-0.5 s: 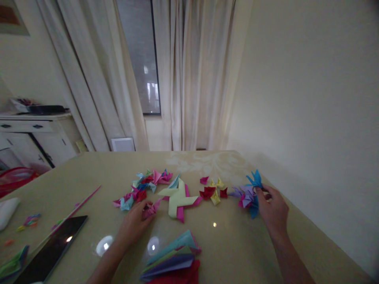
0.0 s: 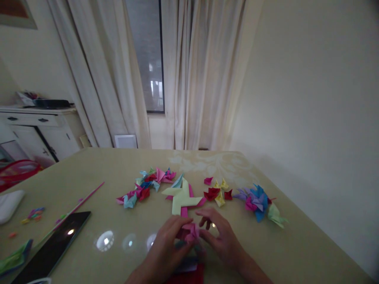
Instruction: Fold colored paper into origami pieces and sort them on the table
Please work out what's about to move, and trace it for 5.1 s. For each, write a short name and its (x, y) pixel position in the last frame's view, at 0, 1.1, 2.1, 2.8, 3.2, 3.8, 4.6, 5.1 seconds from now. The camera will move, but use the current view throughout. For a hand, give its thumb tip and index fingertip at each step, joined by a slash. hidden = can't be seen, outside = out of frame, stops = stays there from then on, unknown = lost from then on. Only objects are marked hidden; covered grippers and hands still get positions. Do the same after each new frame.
light pink origami flower: (191, 233) (198, 229) (255, 195) stops
pale blue origami piece: (130, 201) (130, 201) (166, 201) (254, 190) (234, 202) stops
magenta origami flower: (124, 198) (124, 198) (124, 198) (138, 201) (168, 206) (239, 191) (244, 192) (244, 192)
red origami piece: (144, 194) (144, 194) (144, 194) (144, 194) (144, 194) (149, 193) (163, 193) (195, 220)
left hand: (192, 237)/(194, 222) (192, 236)/(191, 211) (163, 204)/(161, 200) (139, 201)/(140, 196) (168, 209)/(169, 202) (147, 198)/(144, 187) (163, 205)/(164, 205) (187, 229)/(191, 231)
right hand: (198, 230)/(195, 214) (201, 228)/(204, 227) (206, 215)/(206, 201) (256, 189)/(258, 186) (213, 207)/(210, 203) (237, 194)/(238, 191) (203, 216)/(199, 208) (197, 223)/(195, 219)

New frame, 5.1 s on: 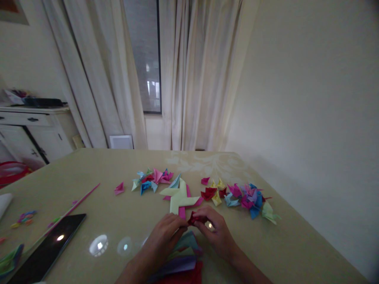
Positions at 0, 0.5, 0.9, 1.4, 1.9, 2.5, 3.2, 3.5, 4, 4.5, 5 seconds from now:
pale blue origami piece: (232, 201) (232, 201) (236, 200) (240, 200) stops
red origami piece: (192, 219) (209, 180) (209, 180) (209, 180) (209, 180) hidden hidden hidden hidden hidden hidden
small blue origami piece: (146, 186) (146, 186) (146, 186) (147, 183) (180, 179) (205, 172) (205, 178) (204, 181) (204, 185) stops
small light blue origami piece: (154, 186) (154, 186) (154, 186) (154, 186) (154, 186) (159, 183) (166, 178) (178, 180) (215, 177) hidden hidden
small pale green origami piece: (136, 185) (136, 185) (136, 185) (136, 185) (136, 185) (136, 185) (136, 185) (136, 185) (139, 182) (169, 170) (212, 179)
left hand: (185, 227)/(189, 229) (166, 208)/(169, 206) (154, 201)/(158, 193) (147, 185)/(148, 181) (182, 182)/(180, 166) (163, 183)/(164, 176) (166, 169)/(164, 162) (178, 172)/(177, 167) (138, 186)/(140, 182) (169, 172)/(170, 167) (139, 174)/(135, 168)
right hand: (195, 222)/(193, 218) (220, 188)/(221, 178) (234, 200)/(232, 190) (183, 192)/(182, 179) (181, 185)/(176, 178) (211, 169)/(209, 172) (181, 179)/(181, 173) (176, 179)/(175, 179) (216, 175)/(214, 175) (188, 175)/(185, 166) (211, 172)/(209, 173)

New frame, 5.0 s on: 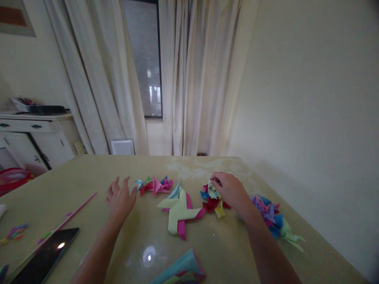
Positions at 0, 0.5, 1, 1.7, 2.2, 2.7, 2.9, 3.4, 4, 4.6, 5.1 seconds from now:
small pink origami piece: (110, 192) (149, 186) (181, 197) hidden hidden (213, 204) stops
light blue origami flower: (140, 185) (140, 185) (140, 185) (145, 178) (203, 187) (245, 219) (235, 214) stops
small dark red origami piece: (147, 187) (147, 187) (147, 187) (147, 187) (143, 190) (141, 192) (149, 186) (178, 188) (193, 199) stops
pink folded paper triangle: (156, 186) (156, 186) (156, 186) (156, 186) (156, 186) (156, 186) (156, 186) (156, 186) (156, 182) (189, 174) (164, 277)
left hand: (136, 184)/(132, 177) (159, 189)/(157, 179) (187, 201)/(186, 183) (143, 183)/(146, 183) (167, 191)/(168, 180) (150, 195)/(149, 190) (159, 186)/(161, 180) (173, 185)/(176, 181) (151, 186)/(153, 184) (163, 183)/(167, 183) (149, 198)/(153, 192)
right hand: (213, 181)/(210, 183) (194, 183)/(194, 181) (186, 194)/(183, 198) (201, 184)/(200, 183) (203, 193)/(202, 187) (250, 224)/(248, 217) (242, 208)/(244, 204) (180, 189)/(174, 183) (208, 181)/(206, 177) (190, 183)/(187, 181) (171, 275)/(177, 264)

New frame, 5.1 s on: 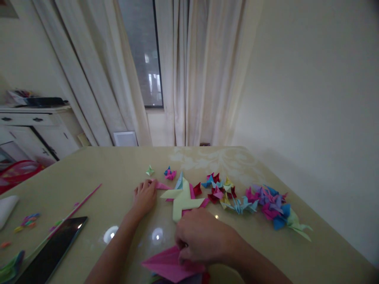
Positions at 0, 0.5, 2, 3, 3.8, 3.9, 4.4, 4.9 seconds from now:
pink folded paper triangle: (171, 264) (168, 275) hidden hidden hidden hidden hidden hidden
pink folded paper triangle: (163, 186) (157, 192) (186, 214) hidden hidden hidden hidden hidden
magenta origami flower: (171, 175) (171, 175) (171, 175) (169, 174) (249, 189) (251, 196) stops
small blue origami piece: (168, 171) (168, 171) (168, 171) (168, 171) (168, 173) (169, 171) (196, 175) (213, 172)
left hand: (154, 188)/(157, 182) (152, 195)/(149, 195) (188, 240)/(199, 232) (165, 174)/(170, 175) (168, 176)/(172, 171) (168, 179)/(172, 175) (189, 183)/(190, 183) (151, 176)/(153, 170)
right hand: (177, 261)/(183, 251) (174, 278)/(173, 261) (179, 279)/(180, 275) (180, 246)/(181, 236) (253, 177)/(248, 175) (260, 180)/(259, 174) (202, 169)/(198, 161) (216, 167)/(216, 168)

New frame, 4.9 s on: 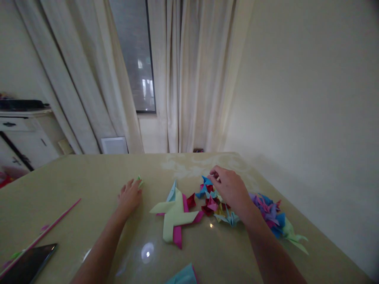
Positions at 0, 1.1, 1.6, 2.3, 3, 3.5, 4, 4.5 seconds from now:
small blue origami piece: (207, 181) (206, 192) stops
small light green origami piece: (140, 182) (213, 185) hidden hidden hidden hidden hidden hidden
light blue folded paper triangle: (172, 192) (173, 188) (164, 167) (186, 279) hidden hidden hidden hidden
stack of folded colored papers: (184, 276) (184, 276) (184, 276) outside outside outside (197, 277) outside
left hand: (139, 188)/(142, 180) (174, 197)/(172, 200) (165, 182)/(164, 171) outside/(176, 276) outside outside outside/(196, 276) outside
right hand: (210, 176)/(210, 177) (217, 187)/(213, 186) (202, 182)/(202, 174) outside outside outside/(183, 243) (235, 276)/(204, 229) outside/(192, 266)

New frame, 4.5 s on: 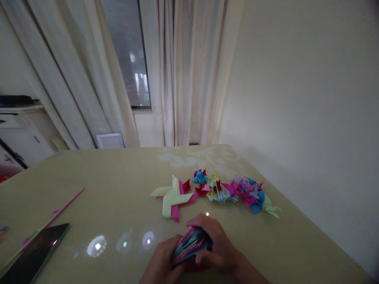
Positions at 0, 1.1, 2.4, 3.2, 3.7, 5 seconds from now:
stack of folded colored papers: (191, 245) (181, 238) (185, 244) (188, 233) (184, 234) (180, 229)
left hand: (187, 260)/(189, 254) (169, 251)/(179, 241) (187, 256)/(193, 241) (174, 232)/(179, 247) (176, 233)/(177, 250) (166, 223)/(177, 223)
right hand: (197, 268)/(186, 228) (198, 235)/(190, 238) (187, 248)/(185, 223) (186, 235)/(188, 230) (183, 242)/(184, 235) (188, 233)/(187, 230)

